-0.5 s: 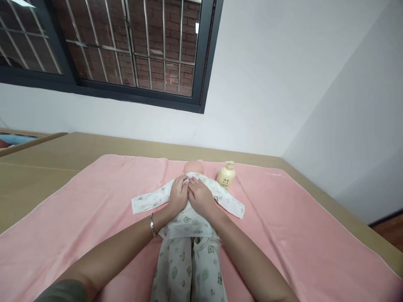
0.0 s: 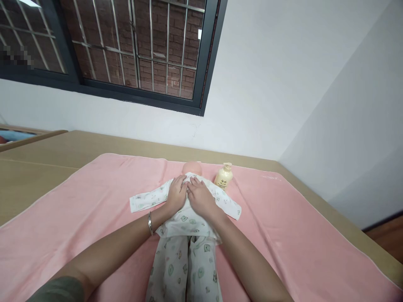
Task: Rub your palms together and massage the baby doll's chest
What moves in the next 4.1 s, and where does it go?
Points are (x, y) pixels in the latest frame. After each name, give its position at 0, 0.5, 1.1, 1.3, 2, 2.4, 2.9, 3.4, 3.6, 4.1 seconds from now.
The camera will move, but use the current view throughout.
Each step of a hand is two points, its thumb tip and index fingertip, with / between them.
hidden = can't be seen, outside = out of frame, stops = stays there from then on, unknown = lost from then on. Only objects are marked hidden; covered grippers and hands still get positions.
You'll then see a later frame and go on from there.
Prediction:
left hand: (185, 182)/(189, 177) (189, 182)/(188, 177) (189, 182)/(187, 178) (190, 185)/(187, 179) (189, 182)/(187, 179) (192, 189)/(191, 179) (190, 187)/(188, 178) (187, 183)/(186, 181) (190, 188)/(188, 179) (187, 184)/(187, 182)
right hand: (188, 189)/(187, 180) (194, 186)/(196, 181) (195, 186)/(197, 184) (196, 184)/(197, 183) (194, 184)/(197, 176) (195, 183)/(198, 175) (196, 183)/(197, 179) (194, 188)/(195, 182) (196, 182)/(198, 177) (195, 186)/(194, 181)

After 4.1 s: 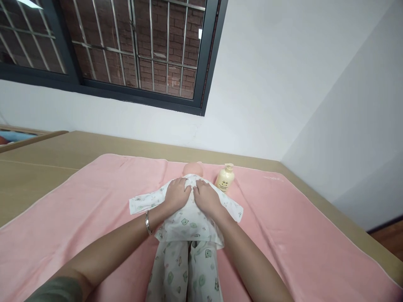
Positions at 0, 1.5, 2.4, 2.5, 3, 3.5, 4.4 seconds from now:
left hand: (187, 185)/(187, 183) (189, 186)/(188, 179) (188, 184)/(188, 178) (187, 183)/(188, 178) (187, 183)/(188, 178) (190, 184)/(190, 178) (207, 157)/(219, 161)
right hand: (195, 187)/(195, 182) (193, 186)/(196, 180) (197, 183)/(197, 174) (195, 184)/(195, 174) (194, 184)/(193, 175) (202, 179)/(200, 169) (226, 169)/(222, 164)

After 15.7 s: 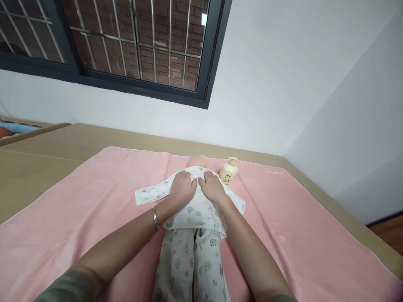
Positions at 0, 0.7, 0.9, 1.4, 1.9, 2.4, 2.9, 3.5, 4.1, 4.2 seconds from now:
left hand: (194, 178)/(190, 176) (194, 179)/(192, 176) (196, 184)/(195, 176) (196, 180)/(192, 173) (193, 175)/(192, 175) (190, 169)/(189, 164) (189, 166)/(190, 162) (196, 166)/(200, 166) (214, 151)/(223, 154) (214, 151)/(224, 153)
right hand: (200, 177)/(203, 173) (199, 178)/(198, 176) (201, 176)/(201, 173) (201, 174)/(202, 170) (196, 179)/(198, 172) (199, 176)/(198, 166) (194, 179)/(192, 171) (218, 165)/(216, 155) (231, 167)/(230, 153) (232, 167)/(228, 154)

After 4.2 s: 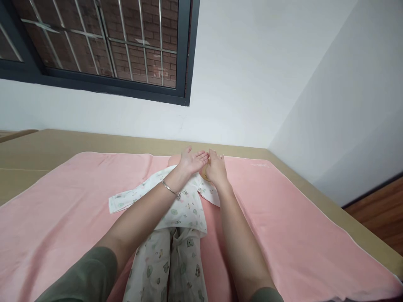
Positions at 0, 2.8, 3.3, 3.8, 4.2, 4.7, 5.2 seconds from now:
left hand: (192, 147)/(203, 149) (66, 178)/(110, 133) (160, 164)/(166, 160) (167, 178)/(171, 171) stops
right hand: (211, 162)/(207, 149) outside/(107, 221) (169, 174)/(166, 159) (172, 177)/(175, 168) (172, 178)/(174, 169) stops

